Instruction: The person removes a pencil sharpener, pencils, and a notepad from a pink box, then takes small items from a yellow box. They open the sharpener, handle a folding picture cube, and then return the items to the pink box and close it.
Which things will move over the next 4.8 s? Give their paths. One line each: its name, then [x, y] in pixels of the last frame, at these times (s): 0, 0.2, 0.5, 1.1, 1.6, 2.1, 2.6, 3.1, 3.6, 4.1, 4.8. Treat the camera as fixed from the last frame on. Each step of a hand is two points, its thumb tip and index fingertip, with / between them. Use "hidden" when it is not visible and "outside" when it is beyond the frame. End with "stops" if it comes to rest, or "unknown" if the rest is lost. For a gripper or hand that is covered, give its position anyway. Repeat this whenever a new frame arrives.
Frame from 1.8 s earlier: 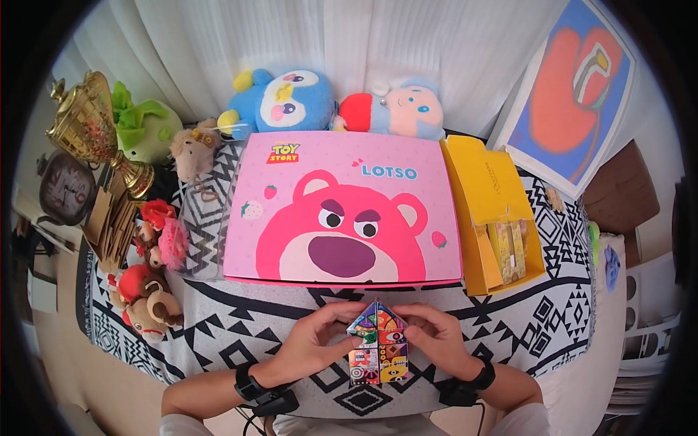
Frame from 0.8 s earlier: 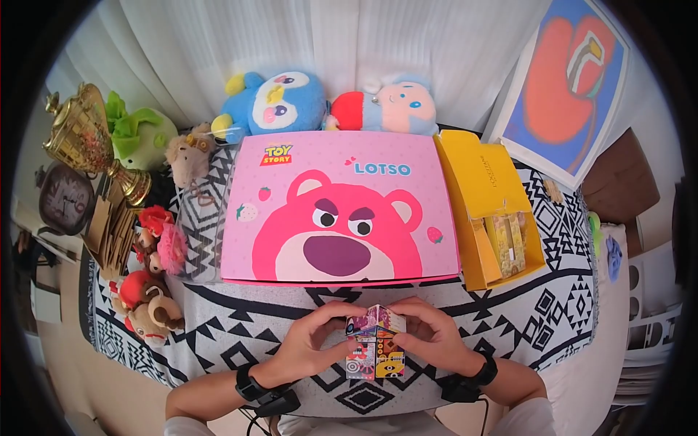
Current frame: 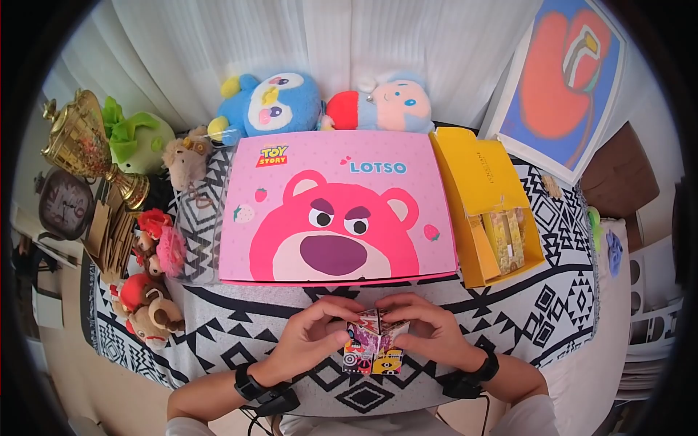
colorful folding picture cube: [374, 342] [377, 342] [377, 342] [378, 351] [373, 326] [375, 332] [373, 330] [373, 329] [373, 328] [373, 329] [380, 331]
left hand: [353, 344]/[357, 318] [352, 347]/[359, 325] [355, 356]/[363, 308] [365, 382]/[381, 324] [354, 344]/[357, 289] [355, 353]/[357, 302] [359, 349]/[359, 305] [364, 371]/[366, 307] [361, 363]/[358, 307] [361, 368]/[362, 304] [362, 366]/[360, 302]
right hand: [393, 347]/[383, 313] [394, 355]/[385, 304] [391, 364]/[382, 306] [391, 380]/[383, 317] [388, 364]/[384, 303] [398, 338]/[398, 306] [387, 358]/[390, 295] [396, 340]/[394, 295] [395, 345]/[398, 287] [397, 341]/[397, 296] [401, 349]/[403, 303]

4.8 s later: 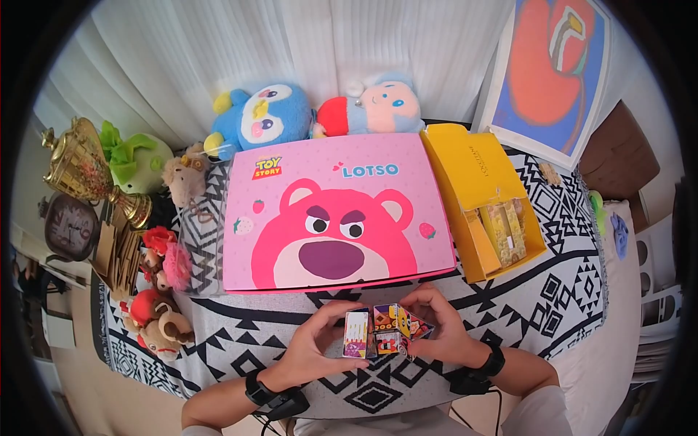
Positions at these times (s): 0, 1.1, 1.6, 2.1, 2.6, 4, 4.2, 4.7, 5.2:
colorful folding picture cube: [382, 331] [378, 341] [377, 342] [370, 343] [370, 331] [373, 338] [374, 338] [375, 345] [369, 350]
left hand: [366, 367]/[361, 304] [373, 382]/[389, 345] [370, 379]/[371, 308] [370, 370]/[367, 305] [366, 364]/[356, 301] [367, 368]/[366, 313] [370, 370]/[369, 315] [370, 367]/[376, 326] [366, 359]/[369, 330]
right hand: [404, 348]/[403, 302] [389, 369]/[382, 306] [393, 366]/[389, 316] [390, 373]/[379, 314] [389, 364]/[385, 308] [391, 365]/[381, 307] [393, 363]/[383, 306] [388, 372]/[377, 316] [389, 360]/[379, 318]

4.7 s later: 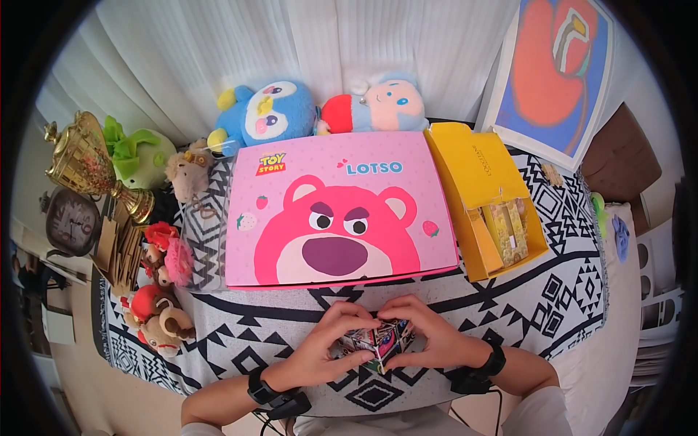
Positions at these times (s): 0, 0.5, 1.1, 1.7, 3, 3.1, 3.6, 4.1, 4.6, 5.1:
colorful folding picture cube: [377, 342] [371, 347] [377, 328] [381, 330] [373, 316] [372, 316] [375, 316] [378, 318] [379, 319] [380, 324]
left hand: [372, 364]/[379, 323] [368, 357]/[372, 327] [364, 350]/[361, 304] [365, 354]/[365, 303] [359, 335]/[348, 295] [358, 332]/[344, 291] [352, 330]/[338, 291] [346, 344]/[341, 288] [364, 349]/[345, 288] [369, 354]/[356, 293]
right hand: [390, 369]/[380, 313] [391, 358]/[382, 315] [394, 346]/[395, 304] [405, 334]/[418, 285] [401, 326]/[404, 285] [401, 329]/[403, 285] [404, 323]/[410, 283] [420, 309]/[411, 282] [426, 311]/[411, 282] [410, 322]/[407, 285]

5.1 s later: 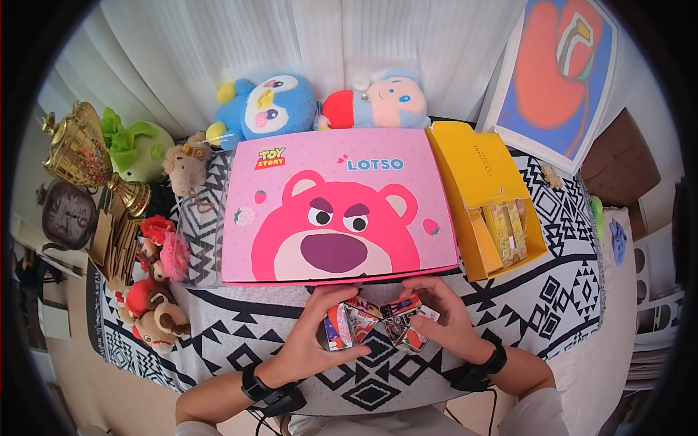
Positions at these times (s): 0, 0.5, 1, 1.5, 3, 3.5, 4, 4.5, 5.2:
colorful folding picture cube: [378, 323] [385, 326] [381, 341] [366, 337] [371, 331] [382, 335] [373, 331] [380, 331] [385, 328]
left hand: [367, 353]/[355, 291] [352, 361]/[360, 295] [371, 375]/[363, 296] [368, 362]/[351, 290] [366, 360]/[350, 288] [371, 380]/[366, 297] [366, 361]/[352, 289] [368, 370]/[359, 292] [366, 362]/[367, 308]
right hand: [409, 321]/[407, 284] [410, 323]/[407, 289] [399, 377]/[389, 318] [391, 384]/[374, 310] [393, 376]/[390, 285] [391, 363]/[389, 308] [396, 377]/[385, 294] [402, 375]/[395, 288] [396, 355]/[401, 291]

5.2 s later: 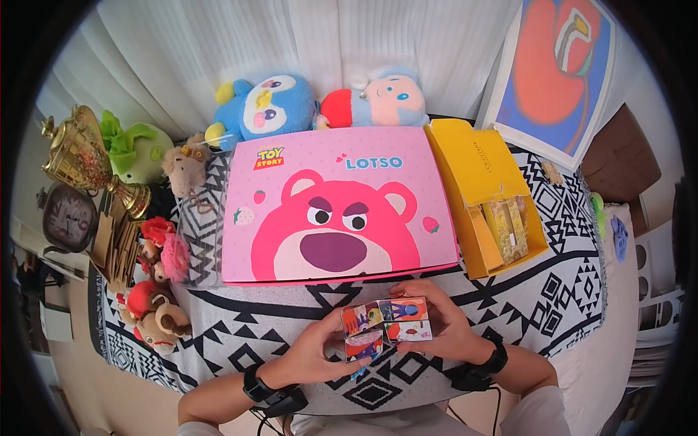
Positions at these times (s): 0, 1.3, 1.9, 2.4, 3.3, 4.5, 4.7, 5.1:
left hand: [367, 361]/[367, 307] [364, 365]/[347, 284] [364, 352]/[347, 283] [364, 347]/[354, 285] [347, 337]/[349, 283] [359, 349]/[358, 288] [358, 349]/[358, 294] [359, 343]/[353, 294]
right hand: [397, 354]/[401, 289] [400, 340]/[399, 279] [402, 349]/[391, 283] [397, 360]/[387, 287] [405, 332]/[399, 288] [421, 318]/[411, 278] [422, 313]/[407, 283] [415, 305]/[401, 282]

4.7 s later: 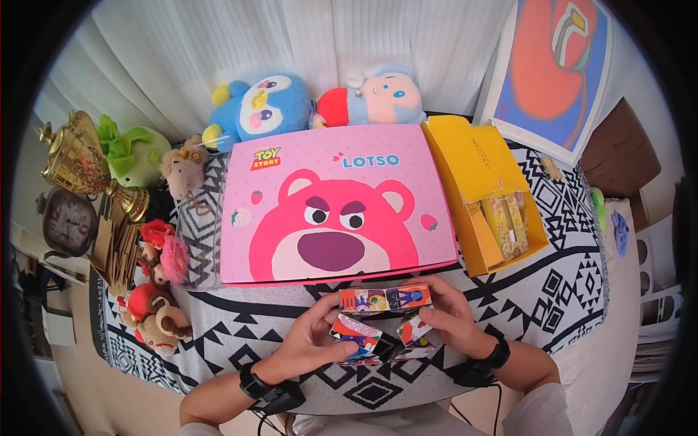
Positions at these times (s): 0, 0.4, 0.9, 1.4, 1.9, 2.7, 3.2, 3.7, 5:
left hand: [357, 348]/[357, 293] [358, 343]/[352, 293] [348, 322]/[348, 293] [344, 315]/[350, 295] [341, 314]/[335, 287] [334, 310]/[331, 288] [362, 363]/[345, 300] [358, 362]/[360, 299] [363, 360]/[363, 300]
right hand: [421, 311]/[406, 282] [414, 303]/[399, 281] [413, 296]/[403, 278] [413, 294]/[398, 287] [415, 294]/[405, 282] [425, 286]/[417, 287] [423, 310]/[425, 284] [397, 360]/[394, 298] [394, 361]/[389, 302]

